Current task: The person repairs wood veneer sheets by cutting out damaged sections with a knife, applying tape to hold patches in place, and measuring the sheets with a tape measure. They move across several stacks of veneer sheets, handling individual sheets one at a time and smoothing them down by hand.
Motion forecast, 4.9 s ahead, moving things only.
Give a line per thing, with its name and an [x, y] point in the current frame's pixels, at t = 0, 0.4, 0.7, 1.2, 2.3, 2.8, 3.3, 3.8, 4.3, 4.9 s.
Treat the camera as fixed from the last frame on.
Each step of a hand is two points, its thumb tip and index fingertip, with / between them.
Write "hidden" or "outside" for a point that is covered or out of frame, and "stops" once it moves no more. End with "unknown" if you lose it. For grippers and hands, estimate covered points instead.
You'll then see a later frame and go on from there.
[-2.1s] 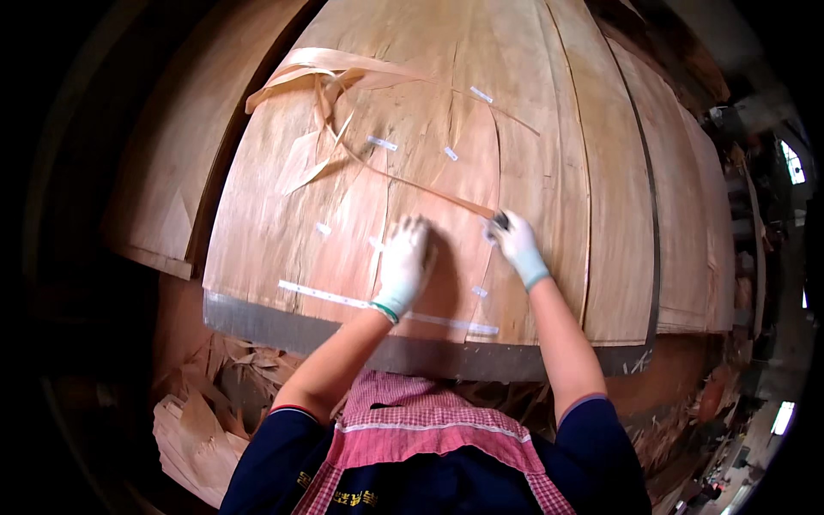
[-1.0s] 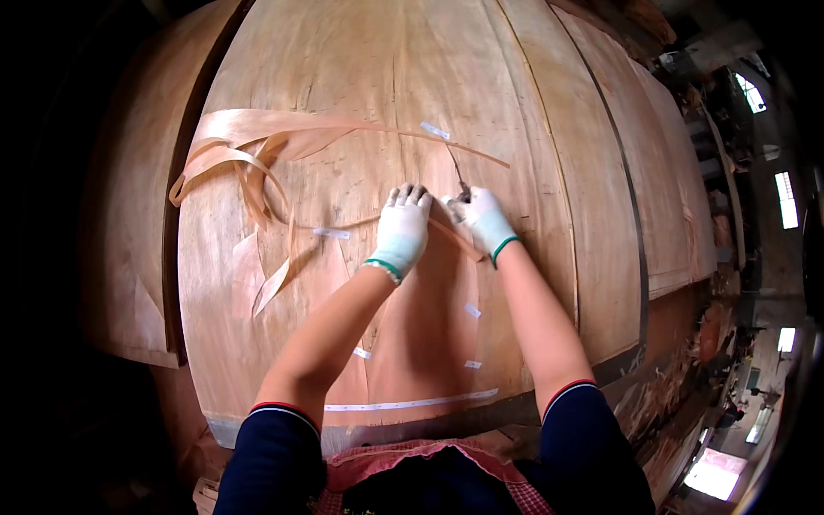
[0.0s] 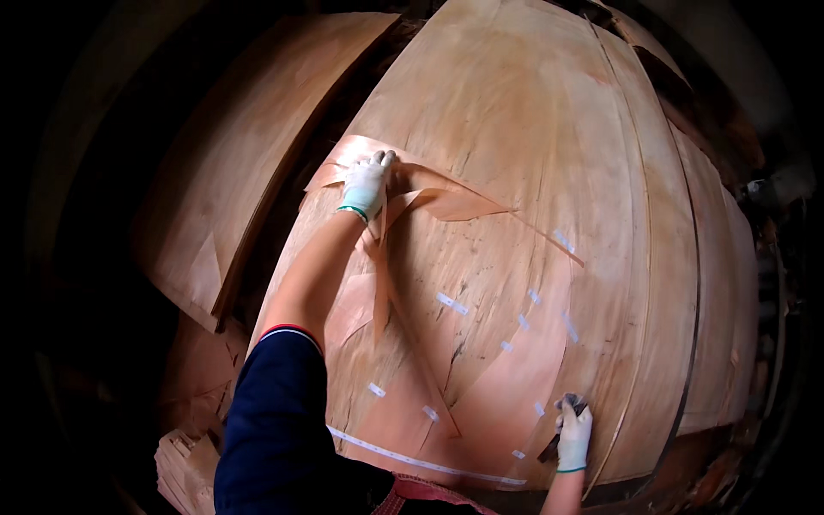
dark-handled knife: [561, 427] [556, 445] [509, 463] hidden [203, 302] [284, 170] [353, 96] [392, 29] outside outside
bunch of veneer offcut strips: [386, 187] [379, 187] [319, 233] [278, 348] [235, 231] [192, 156] [195, 71] [303, 2] [314, 10] outside
left hand: [381, 175]/[390, 156] [344, 160]/[346, 155] [208, 236]/[208, 219] outside [163, 223]/[178, 216] [133, 159]/[135, 162] [197, 54]/[198, 53] [268, 1]/[270, 1] outside outside
right hand: [567, 401]/[565, 399] [561, 417]/[561, 413] [509, 437]/[509, 434] [301, 465]/[306, 428] [196, 278]/[215, 271] [276, 171]/[285, 169] [337, 101]/[364, 93] [391, 21]/[393, 28] outside/[420, 2] outside

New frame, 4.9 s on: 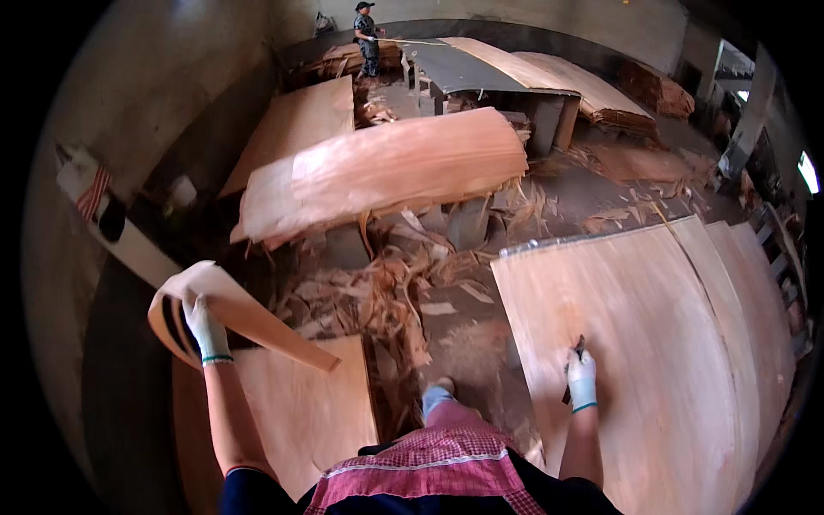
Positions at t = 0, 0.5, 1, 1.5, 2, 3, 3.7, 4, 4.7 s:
dark-handled knife: [574, 366] [575, 276] [567, 292] [561, 292] [575, 278] [674, 231] [621, 282] [634, 267] [591, 270]
bunch of veneer offcut strips: [225, 296] [309, 42] [416, 133] hidden hidden hidden hidden hidden hidden
taped veneer sheet: [624, 360] [624, 360] [624, 360] [624, 360] [624, 360] [714, 302] [712, 301] [704, 309] [657, 291]
long bamboo stick: [704, 290] [704, 290] [704, 290] [704, 290] [704, 290] [704, 290] [618, 273] [630, 274] [510, 309]
left hand: [203, 293]/[192, 280] [315, 79]/[322, 63] [373, 145]/[383, 138] [473, 133]/[477, 122] [639, 195]/[644, 198] [696, 225]/[697, 226] [649, 205]/[646, 203] [658, 220]/[654, 219] [570, 214]/[572, 235]
right hand: [571, 348]/[568, 358] [572, 267]/[571, 272] [562, 292]/[567, 291] [548, 287]/[562, 292] [580, 275]/[576, 282] [676, 227]/[673, 233] [633, 289]/[632, 290] [638, 262]/[632, 267] [599, 267]/[598, 271]

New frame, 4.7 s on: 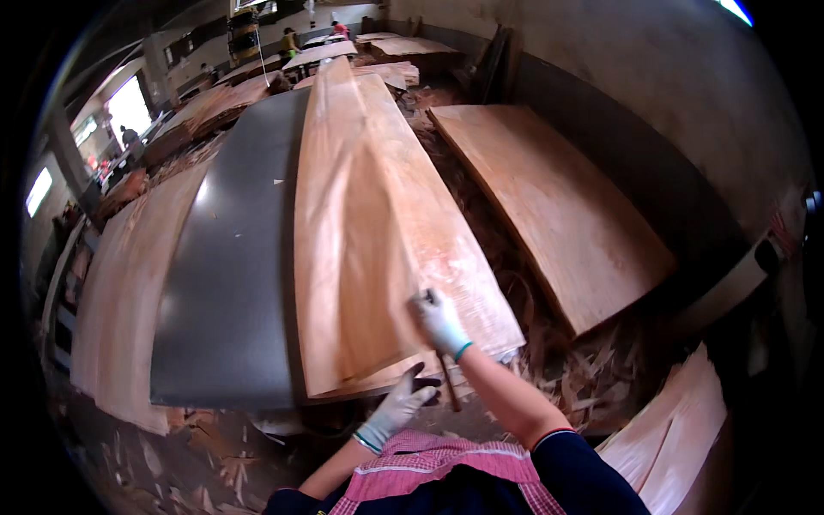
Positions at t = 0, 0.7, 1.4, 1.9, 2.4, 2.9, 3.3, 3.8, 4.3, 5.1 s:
dark-handled knife: [426, 299] [638, 237] [679, 218] [688, 225] [686, 239] [673, 241] [671, 248] [664, 258] [655, 266] [666, 285]
taped veneer sheet: [380, 225] [487, 180] [564, 186] [589, 197] [601, 205] [588, 219] [580, 248] [589, 271] [606, 276] [607, 245]
long bamboo stick: [447, 380] [653, 289] [661, 204] [675, 221] [699, 271] [688, 273] [688, 275] [681, 286] [668, 295] hidden
left hand: [432, 388]/[428, 368] [454, 322]/[453, 319] [534, 280]/[527, 281] [574, 287]/[564, 288] [605, 290]/[595, 291] [592, 301]/[586, 306] [585, 314]/[582, 317] [589, 322]/[589, 324] [582, 332]/[582, 334] [624, 301]/[617, 296]
right hand: [414, 301]/[413, 303] [627, 226]/[625, 230] [673, 218]/[673, 219] [684, 227]/[684, 227] [683, 239]/[682, 237] [671, 241]/[672, 236] [670, 249]/[671, 244] [661, 260]/[662, 257] [655, 267]/[656, 266] [664, 285]/[665, 283]

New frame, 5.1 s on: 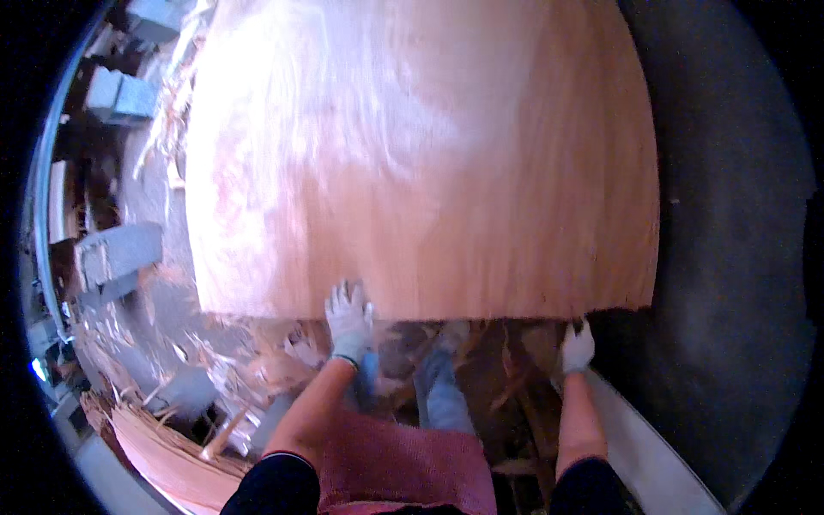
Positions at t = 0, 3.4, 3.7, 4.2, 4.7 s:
dark-handled knife: [577, 327] hidden hidden hidden [106, 445]
taped veneer sheet: [418, 129] [407, 4] stops

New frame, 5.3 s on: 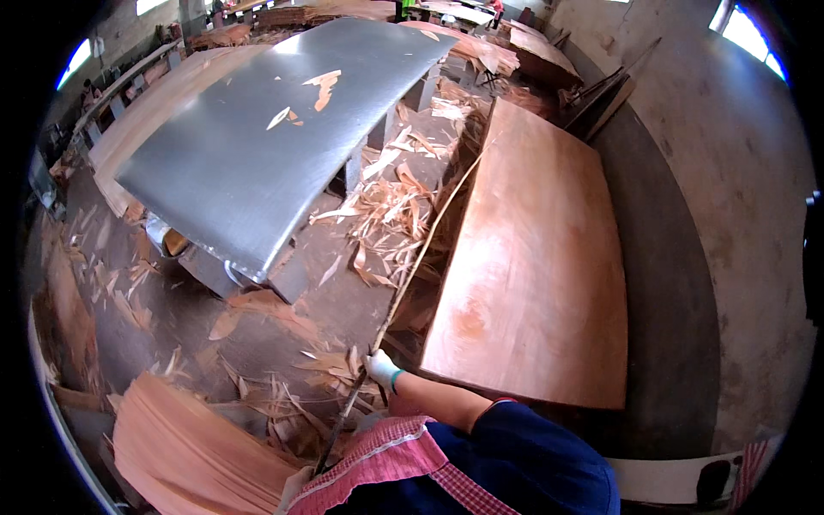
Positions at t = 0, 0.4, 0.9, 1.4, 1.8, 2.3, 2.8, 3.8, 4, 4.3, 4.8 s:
dark-handled knife: [371, 359] [333, 241] [69, 190] hidden hidden [79, 174] [105, 223] [111, 228] [113, 227] [112, 229] [107, 206]
long bamboo stick: [406, 283] [324, 218] [134, 187] [90, 184] [86, 169] [77, 167] [96, 162] [116, 183] stops
veneer sheet with holes: [167, 103] [167, 103] [167, 103] [167, 103] [167, 103] [167, 103] [167, 103] [167, 103] [120, 186] [119, 185] [114, 173]
left hand: [323, 473]/[317, 468] [211, 398]/[211, 395] [101, 339]/[98, 341] [70, 280]/[69, 284] [60, 259]/[61, 264] [54, 225]/[54, 230] [77, 201]/[77, 204] [98, 207]/[98, 208] stops
right hand: [362, 351]/[366, 353] [326, 235]/[322, 235] [67, 155]/[63, 149] unknown

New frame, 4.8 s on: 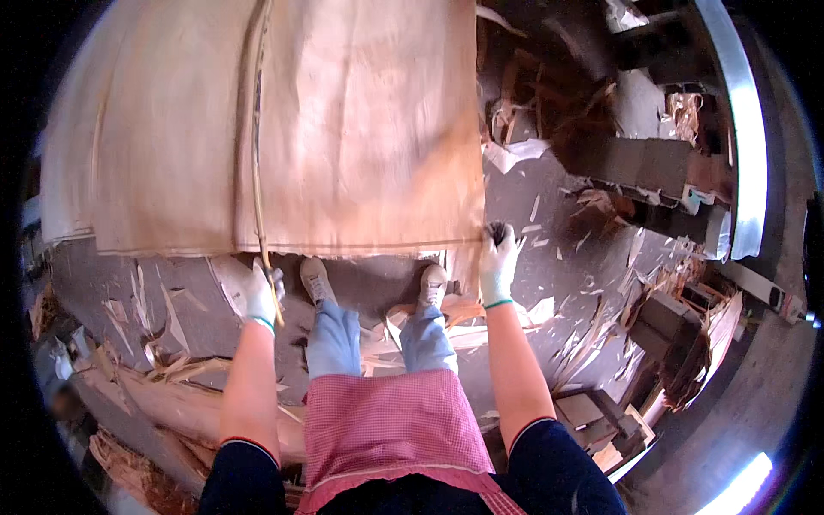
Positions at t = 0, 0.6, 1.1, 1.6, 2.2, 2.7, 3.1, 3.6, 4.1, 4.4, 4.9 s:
dark-handled knife: [496, 236] [195, 229] [200, 259] [283, 222] [715, 452] [773, 342] [792, 270] [792, 255] [773, 234] [757, 231] [742, 257]
long bamboo stick: [256, 129] [304, 277] [275, 292] [292, 320] outside [727, 411] [767, 327] hidden hidden hidden hidden
veneer sheet with holes: [296, 116] [233, 42] [183, 74] [149, 87] outside [783, 122] hidden hidden [776, 132] [763, 120] [767, 140]
left hand: [259, 257]/[273, 268] [315, 275]/[313, 267] [284, 287]/[286, 285] [292, 335]/[305, 318] [196, 369]/[214, 348] [340, 287]/[342, 276] [645, 125]/[638, 119] [743, 234]/[738, 224] [720, 232]/[717, 228] [718, 234]/[714, 230] [737, 240]/[738, 233]
right hand: [489, 234]/[493, 229] [198, 237]/[203, 230] [193, 269]/[207, 255] [258, 223]/[276, 224] [700, 447]/[699, 446] [771, 339]/[768, 338] [789, 267]/[788, 271] [790, 254]/[789, 257] [771, 232]/[770, 235] [757, 229]/[757, 232] [740, 259]/[742, 260]

